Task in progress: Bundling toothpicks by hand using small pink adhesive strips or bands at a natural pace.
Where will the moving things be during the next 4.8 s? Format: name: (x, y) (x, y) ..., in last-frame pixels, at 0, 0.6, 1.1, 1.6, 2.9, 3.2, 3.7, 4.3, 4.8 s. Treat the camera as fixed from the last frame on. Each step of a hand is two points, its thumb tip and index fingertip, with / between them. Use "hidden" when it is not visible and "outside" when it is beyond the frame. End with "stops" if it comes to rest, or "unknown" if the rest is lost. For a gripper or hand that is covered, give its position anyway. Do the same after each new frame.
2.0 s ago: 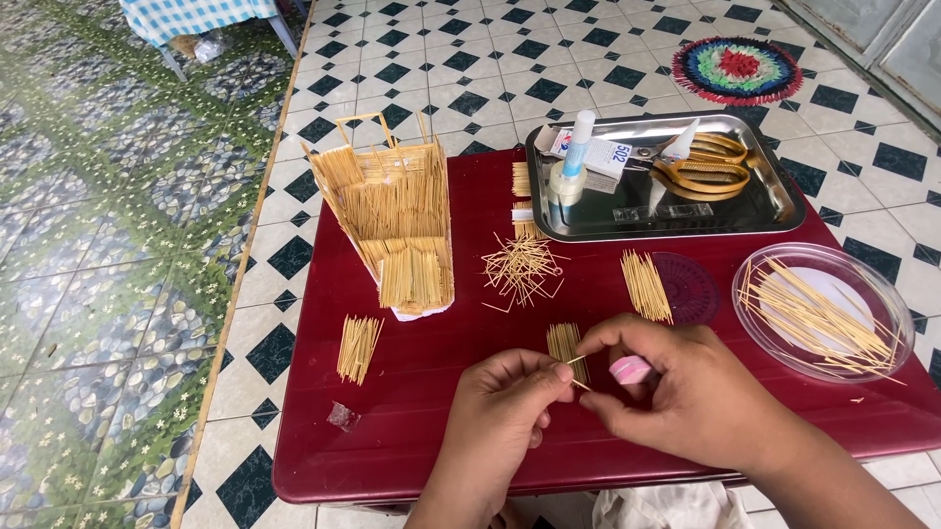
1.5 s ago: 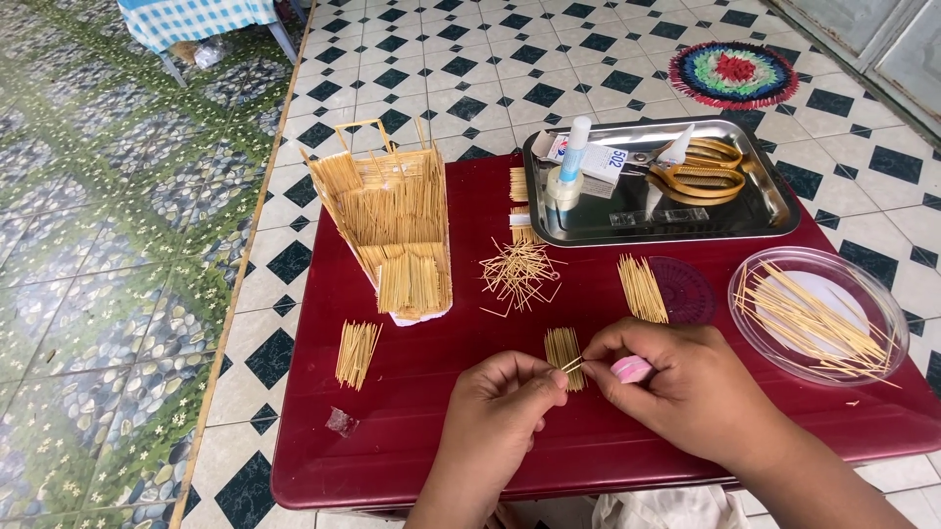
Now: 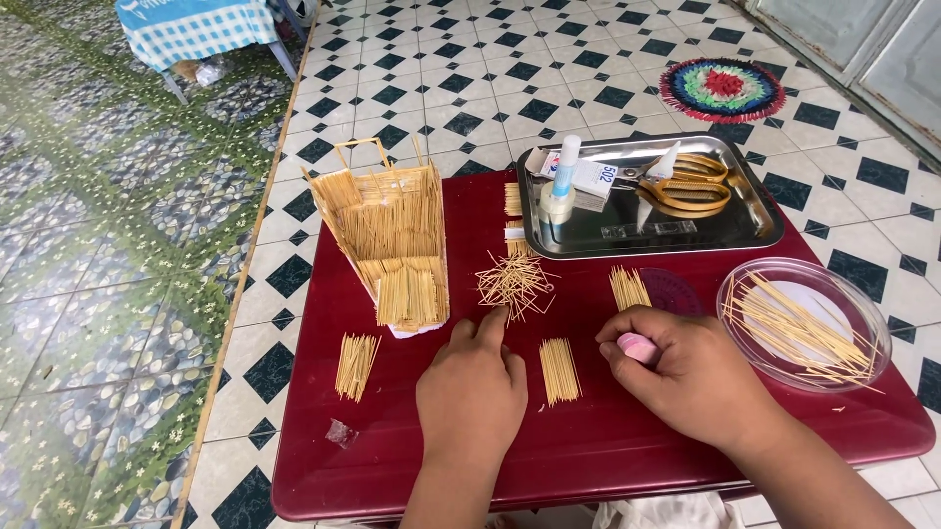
small pink clipper: (637, 347) (811, 277) (785, 309) (787, 303) (768, 304) (790, 299) (798, 331) (629, 345) (590, 374)
wooden toothpick: hidden hidden hidden hidden (807, 390) (785, 386) (786, 391) (578, 380) (564, 364)
left hand: (497, 355)/(493, 310) (501, 363)/(500, 328) (513, 403)/(522, 365) (505, 365)/(521, 350) (516, 373)/(531, 358) (517, 376)/(532, 362) (522, 376)/(536, 367) (576, 405)/(582, 397) (564, 394)/(565, 391)
right hand: (613, 359)/(608, 347) (790, 297)/(812, 296) (769, 321)/(802, 350) (773, 328)/(796, 333) (754, 315)/(776, 329) (772, 307)/(803, 337) (777, 343)/(808, 371) (585, 361)/(575, 376) (594, 369)/(576, 386)

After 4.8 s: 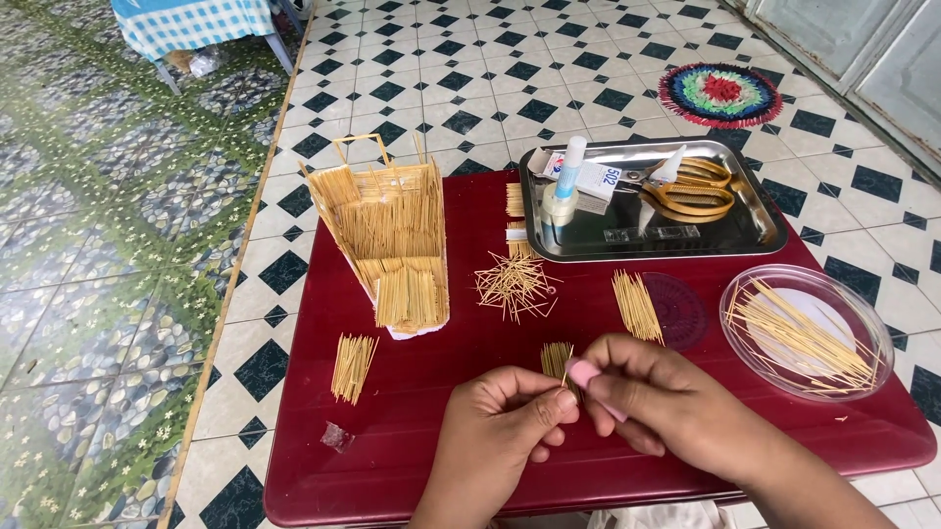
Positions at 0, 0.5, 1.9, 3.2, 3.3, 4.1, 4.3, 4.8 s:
small pink clipper: (593, 384) (587, 347) (572, 384) (612, 357) (614, 374) (604, 409) stops
wooden toothpick: (566, 373) (571, 379) (565, 410) (558, 403) (555, 402) (566, 404) stops
left hand: (566, 404)/(567, 401) (567, 411)/(569, 413) (560, 405)/(566, 407) (558, 400)/(570, 409) (554, 401)/(565, 408) (571, 415)/(574, 423) stops
right hand: (597, 378)/(578, 396) (598, 355)/(601, 385) (590, 390)/(585, 413) (615, 354)/(611, 371) (610, 407)/(589, 372) (579, 463)/(555, 367) stops

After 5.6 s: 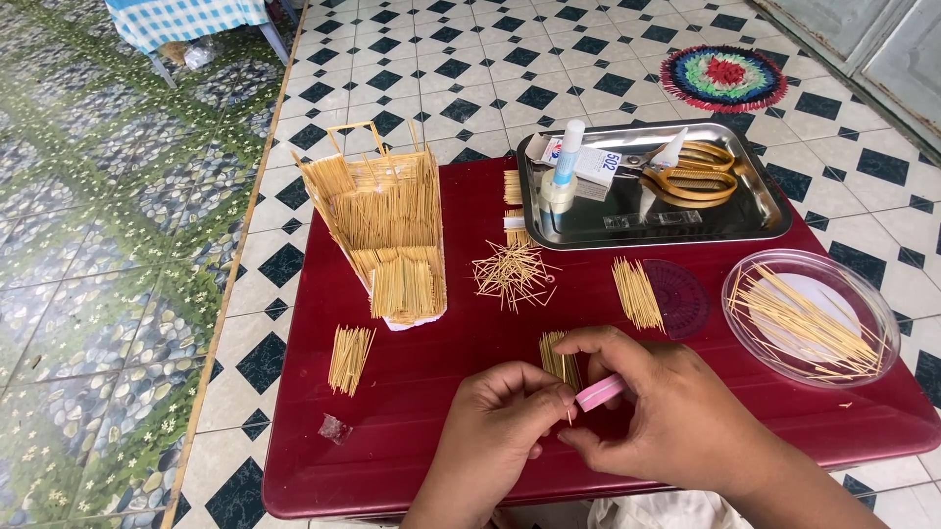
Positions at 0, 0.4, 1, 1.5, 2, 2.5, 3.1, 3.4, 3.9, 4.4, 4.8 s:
small pink clipper: (600, 392) (599, 392) (598, 396) (600, 396) (612, 391) (639, 377) (676, 303) (671, 314) (806, 304) (820, 302) (834, 272)
left hand: (566, 400)/(569, 408) (570, 402)/(572, 407) (563, 402)/(575, 410) (567, 405)/(569, 406) (566, 396)/(566, 399) (569, 386)/(571, 397) (549, 362)/(558, 375) (547, 362)/(558, 378) (519, 358)/(544, 363) (510, 350)/(537, 353) (515, 351)/(539, 356)
right hand: (583, 447)/(562, 346) (574, 452)/(553, 345) (574, 449)/(552, 346) (574, 450)/(551, 348) (588, 450)/(561, 353) (608, 395)/(591, 380) (675, 302)/(674, 294) (666, 322)/(658, 300) (800, 333)/(815, 324) (810, 321)/(838, 330) (820, 287)/(835, 280)

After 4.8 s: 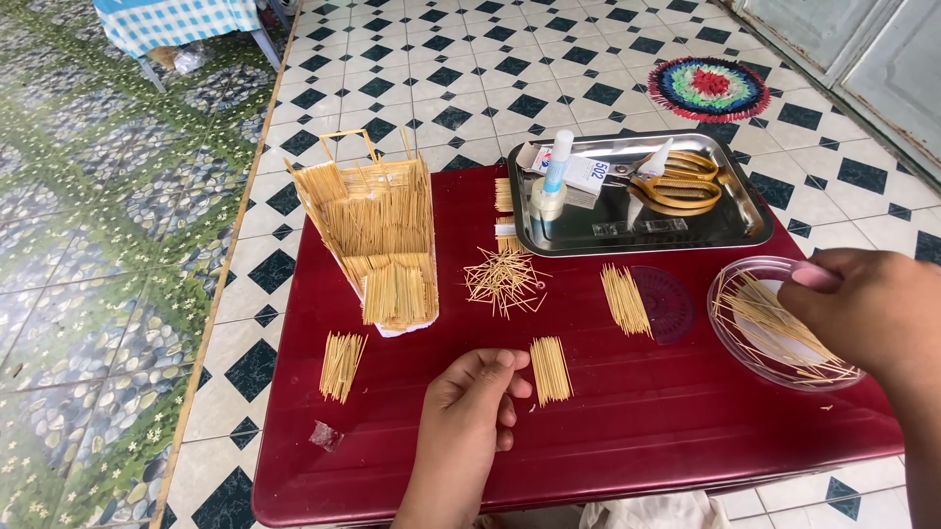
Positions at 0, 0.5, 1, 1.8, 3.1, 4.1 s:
small pink clipper: (813, 276) (628, 335) (562, 389) (554, 384) (566, 373) (558, 386)
wooden toothpick: hidden (579, 389) (557, 373) (552, 374) (543, 372) (555, 401)
left hand: (503, 358)/(528, 363) (580, 410)/(586, 400) (560, 400)/(554, 411) (549, 401)/(554, 426) (539, 387)/(550, 391) (551, 403)/(564, 409)
right hand: (800, 291)/(814, 284) (586, 354)/(570, 357) (578, 392)/(575, 408) (571, 388)/(575, 411) (584, 366)/(572, 392) (571, 386)/(574, 409)

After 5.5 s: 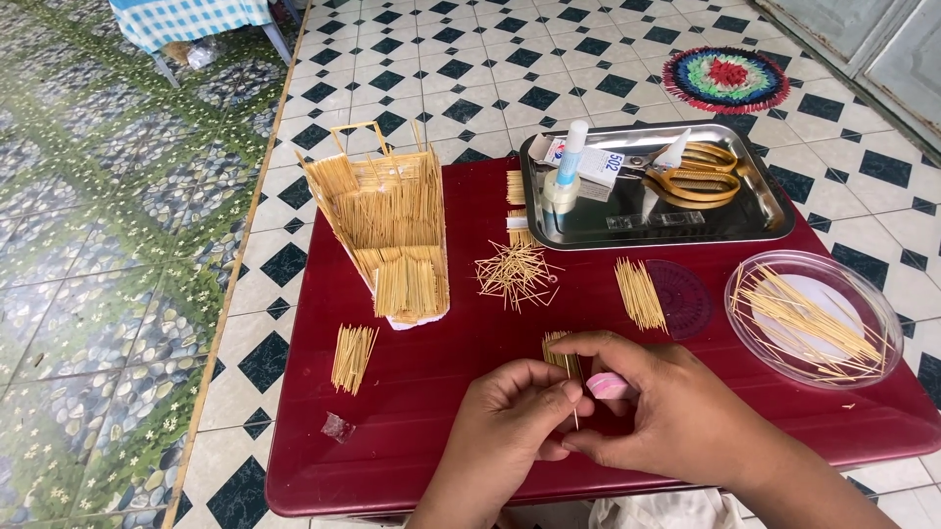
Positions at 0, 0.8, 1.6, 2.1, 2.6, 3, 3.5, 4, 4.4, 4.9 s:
small pink clipper: (609, 385) (608, 385) (612, 379) (617, 390) (567, 268) (826, 285) (821, 295) (820, 309) (801, 313) (660, 311)
left hand: (572, 391)/(577, 393) (569, 394)/(579, 399) (563, 389)/(567, 395) (554, 382)/(559, 389) (508, 344)/(533, 347) (512, 346)/(531, 345) (512, 350)/(534, 352) (513, 350)/(536, 351) (514, 351)/(537, 352) (582, 390)/(592, 382)
right hand: (578, 451)/(554, 351) (578, 453)/(553, 352) (585, 438)/(563, 352) (584, 398)/(587, 382) (554, 277)/(563, 262) (813, 307)/(838, 310) (808, 308)/(837, 316) (799, 342)/(838, 343) (797, 330)/(810, 345) (635, 335)/(629, 347)

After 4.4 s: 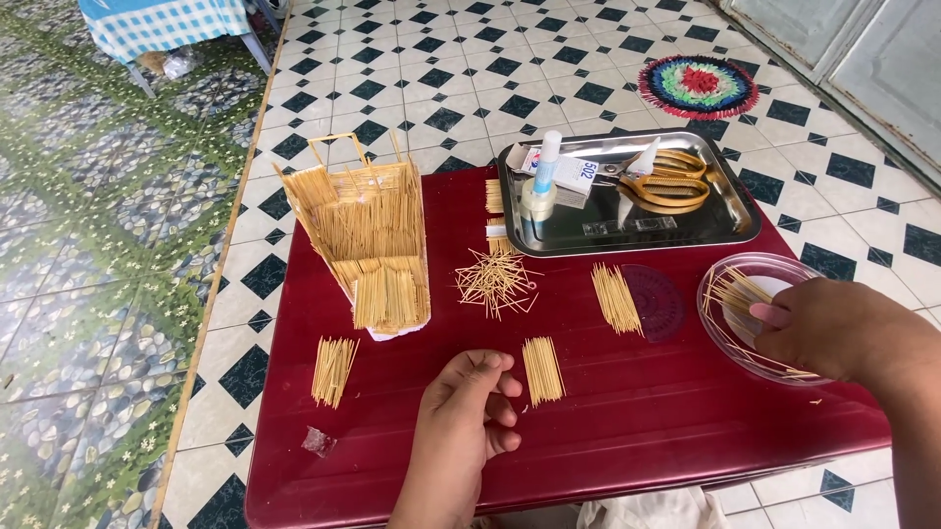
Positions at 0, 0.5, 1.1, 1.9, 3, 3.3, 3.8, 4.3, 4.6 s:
small pink clipper: (769, 314) (633, 318) (584, 354) (575, 348) (583, 376) (581, 376) (594, 373) (543, 308) (657, 267)
wooden toothpick: hidden (602, 356) (547, 380) (552, 385) (549, 392) (549, 393) (543, 385) (514, 307) hidden
left hand: (491, 362)/(513, 361) (557, 400)/(567, 390) (558, 403)/(560, 396) (558, 415)/(559, 415) (552, 407)/(561, 400) (546, 400)/(552, 411) (533, 388)/(541, 398) (503, 367)/(516, 360) (503, 363)/(520, 362)
right hand: (765, 332)/(778, 345) (609, 342)/(605, 354) (572, 369)/(559, 375) (584, 356)/(596, 393) (558, 453)/(532, 357) (565, 452)/(537, 360) (572, 426)/(560, 373) (536, 319)/(540, 298) (645, 292)/(654, 281)

